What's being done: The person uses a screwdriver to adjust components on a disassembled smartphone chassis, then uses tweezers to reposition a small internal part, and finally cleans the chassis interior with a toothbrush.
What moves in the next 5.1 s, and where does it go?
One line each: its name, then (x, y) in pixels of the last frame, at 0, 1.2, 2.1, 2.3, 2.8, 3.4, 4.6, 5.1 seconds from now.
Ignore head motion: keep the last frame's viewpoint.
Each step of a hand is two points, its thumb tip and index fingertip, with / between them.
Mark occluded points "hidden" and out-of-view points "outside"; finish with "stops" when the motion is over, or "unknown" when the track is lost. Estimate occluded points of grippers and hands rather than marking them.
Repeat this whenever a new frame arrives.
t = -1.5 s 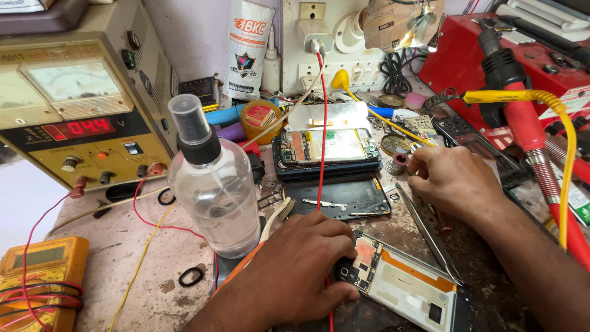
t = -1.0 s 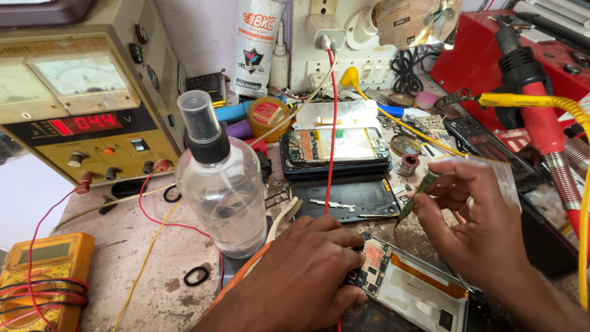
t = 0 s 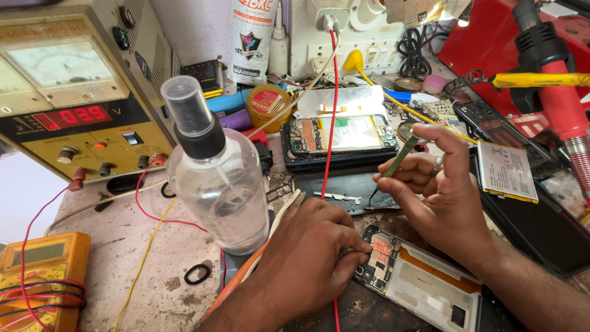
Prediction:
green precision screwdriver: (396, 162) (398, 175) (399, 174) (398, 178) (398, 186) (404, 203) (384, 151) (378, 159)
left hand: (362, 262)/(361, 254) (358, 256)/(371, 241) (371, 267)/(372, 242) (371, 269)/(372, 243) (371, 267)/(377, 243) (372, 274)/(373, 245) (367, 281)/(377, 252) (357, 277)/(354, 259)
right hand: (388, 185)/(417, 133) (393, 194)/(411, 135) (393, 195)/(411, 133) (388, 208)/(414, 140) (384, 212)/(413, 147) (400, 221)/(423, 194) (376, 182)/(408, 118) (368, 179)/(397, 120)

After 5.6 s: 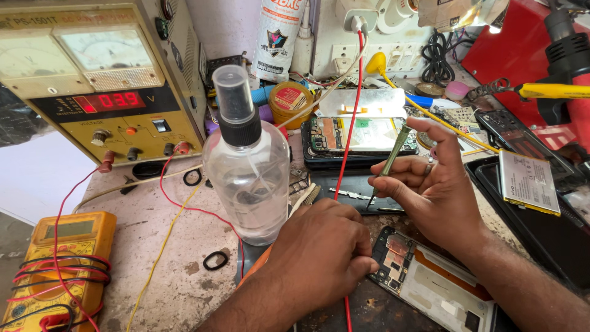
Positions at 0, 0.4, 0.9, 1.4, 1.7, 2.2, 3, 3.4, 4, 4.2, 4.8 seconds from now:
green precision screwdriver: (390, 160) (412, 163) (412, 204) (411, 206) (415, 218) (413, 239) (408, 229) (403, 229) (403, 229) (410, 228) (439, 195)
left hand: (372, 271)/(360, 260) (373, 270)/(360, 260) (372, 271)/(361, 260) (372, 272)/(361, 260) (373, 272)/(360, 260) (378, 288)/(358, 260) (380, 275)/(359, 262) (393, 278)/(367, 254) (390, 275)/(371, 252) (387, 297)/(361, 260) (381, 284)/(360, 258)
right hand: (382, 184)/(408, 126) (407, 190)/(436, 132) (411, 225)/(432, 166) (411, 227)/(432, 166) (409, 244)/(440, 186) (409, 258)/(435, 221) (405, 254)/(434, 207) (405, 254)/(423, 208) (403, 253)/(420, 208) (406, 253)/(430, 204) (434, 223)/(476, 154)

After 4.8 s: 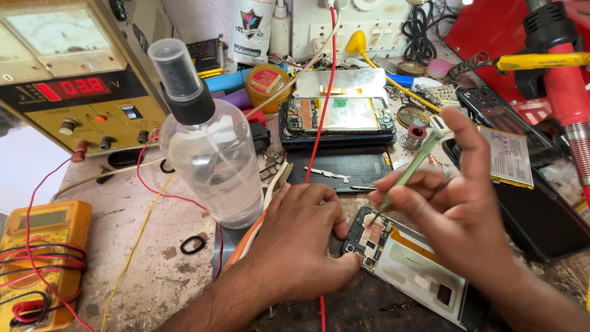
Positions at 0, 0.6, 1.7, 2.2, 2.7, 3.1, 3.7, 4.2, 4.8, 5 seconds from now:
green precision screwdriver: (408, 171) (448, 245) (438, 240) (436, 234) (447, 197) (392, 187) (388, 202) (383, 209) stops
left hand: (353, 262)/(333, 238) (365, 268)/(341, 231) (363, 272)/(341, 233) (365, 273)/(340, 234) (362, 275)/(337, 236) (361, 278)/(336, 240) (361, 272)/(336, 239) (362, 273)/(337, 240) (366, 274)/(341, 241) (364, 269)/(340, 238)
right hand: (403, 199)/(444, 127) (403, 256)/(411, 243) (395, 258)/(395, 243) (387, 255)/(388, 239) (400, 221)/(393, 217) (375, 223)/(423, 131) (374, 235)/(407, 165) (371, 237)/(403, 171) (380, 228)/(388, 168) (383, 227)/(391, 173)

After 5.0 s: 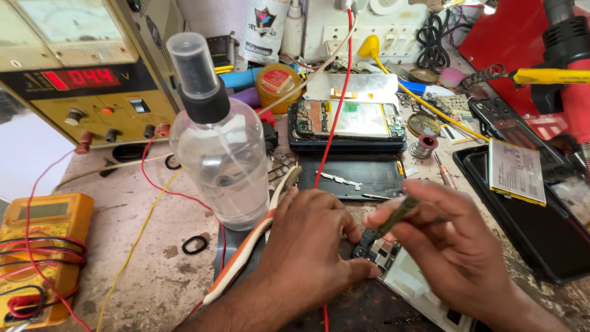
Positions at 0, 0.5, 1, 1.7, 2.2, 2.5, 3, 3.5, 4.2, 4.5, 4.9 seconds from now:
green precision screwdriver: (393, 219) (402, 211) (401, 208) (402, 208) (424, 189) (419, 189) (434, 184) (436, 183) (401, 214) (400, 221) (398, 222)
left hand: (373, 279)/(349, 245) (368, 270)/(349, 246) (374, 264)/(354, 242) (373, 264)/(356, 245) (375, 264)/(357, 246) (373, 260)/(355, 247) (387, 233)/(371, 234) (363, 223)/(358, 219) (371, 267)/(347, 250) (375, 262)/(349, 248) (373, 263)/(354, 248)
right hand: (394, 237)/(406, 182) (401, 235)/(425, 173) (401, 232)/(424, 168) (387, 243)/(424, 171) (415, 210)/(444, 141) (409, 211)/(431, 144) (423, 200)/(458, 141) (425, 197)/(453, 136) (391, 234)/(381, 223) (385, 250)/(393, 245) (380, 246)/(384, 238)

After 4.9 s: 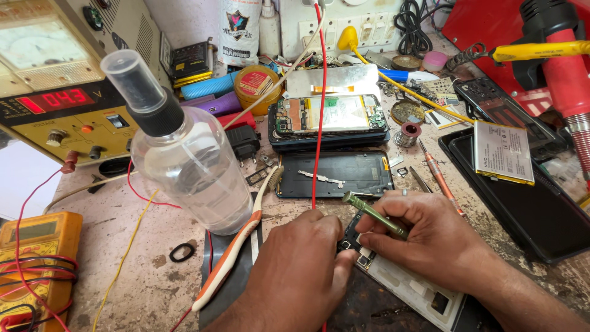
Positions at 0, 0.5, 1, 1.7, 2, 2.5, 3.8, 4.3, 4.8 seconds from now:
green precision screwdriver: (377, 216) (374, 218) (366, 235) (378, 226) (363, 234) (429, 160) (356, 182) (366, 180) (365, 183)
left hand: (352, 261)/(333, 247) (336, 272)/(326, 262) (331, 283)/(321, 272) (322, 272)/(325, 252) (344, 294)/(330, 266) (355, 288)/(343, 267) (357, 293)/(342, 276) (335, 299)/(315, 295) (337, 297)/(317, 294)
right hand: (361, 242)/(364, 233) (363, 242)/(359, 234) (360, 248)/(355, 239) (367, 235)/(354, 227) (380, 244)/(352, 229) (423, 160)/(404, 168) (351, 202)/(378, 149) (357, 197)/(378, 132) (362, 205)/(384, 143)

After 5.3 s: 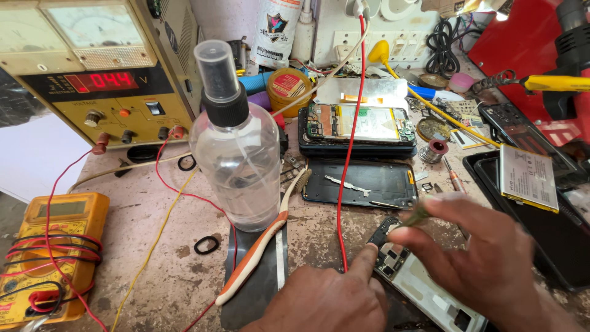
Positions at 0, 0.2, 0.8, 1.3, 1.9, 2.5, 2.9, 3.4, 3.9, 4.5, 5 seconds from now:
green precision screwdriver: (410, 220) (418, 215) (408, 225) (399, 220) (387, 154) (393, 158) (419, 182) (416, 185) (422, 184) (426, 189) (421, 194)
left hand: (370, 306)/(351, 297) (373, 308)/(355, 297) (374, 309)/(357, 302) (368, 302)/(366, 254) (367, 305)/(354, 287) (361, 307)/(351, 289) (359, 312)/(352, 295) (359, 309)/(348, 294) (402, 327)/(377, 244) (392, 316)/(381, 246) (373, 309)/(359, 269)
right hand: (404, 236)/(424, 196) (405, 228)/(453, 180) (400, 244)/(433, 198) (397, 245)/(423, 198) (372, 171)/(411, 121) (385, 173)/(425, 120) (415, 199)/(448, 148) (412, 203)/(442, 150) (414, 204)/(449, 151) (419, 207)/(462, 153) (414, 217)/(453, 164)

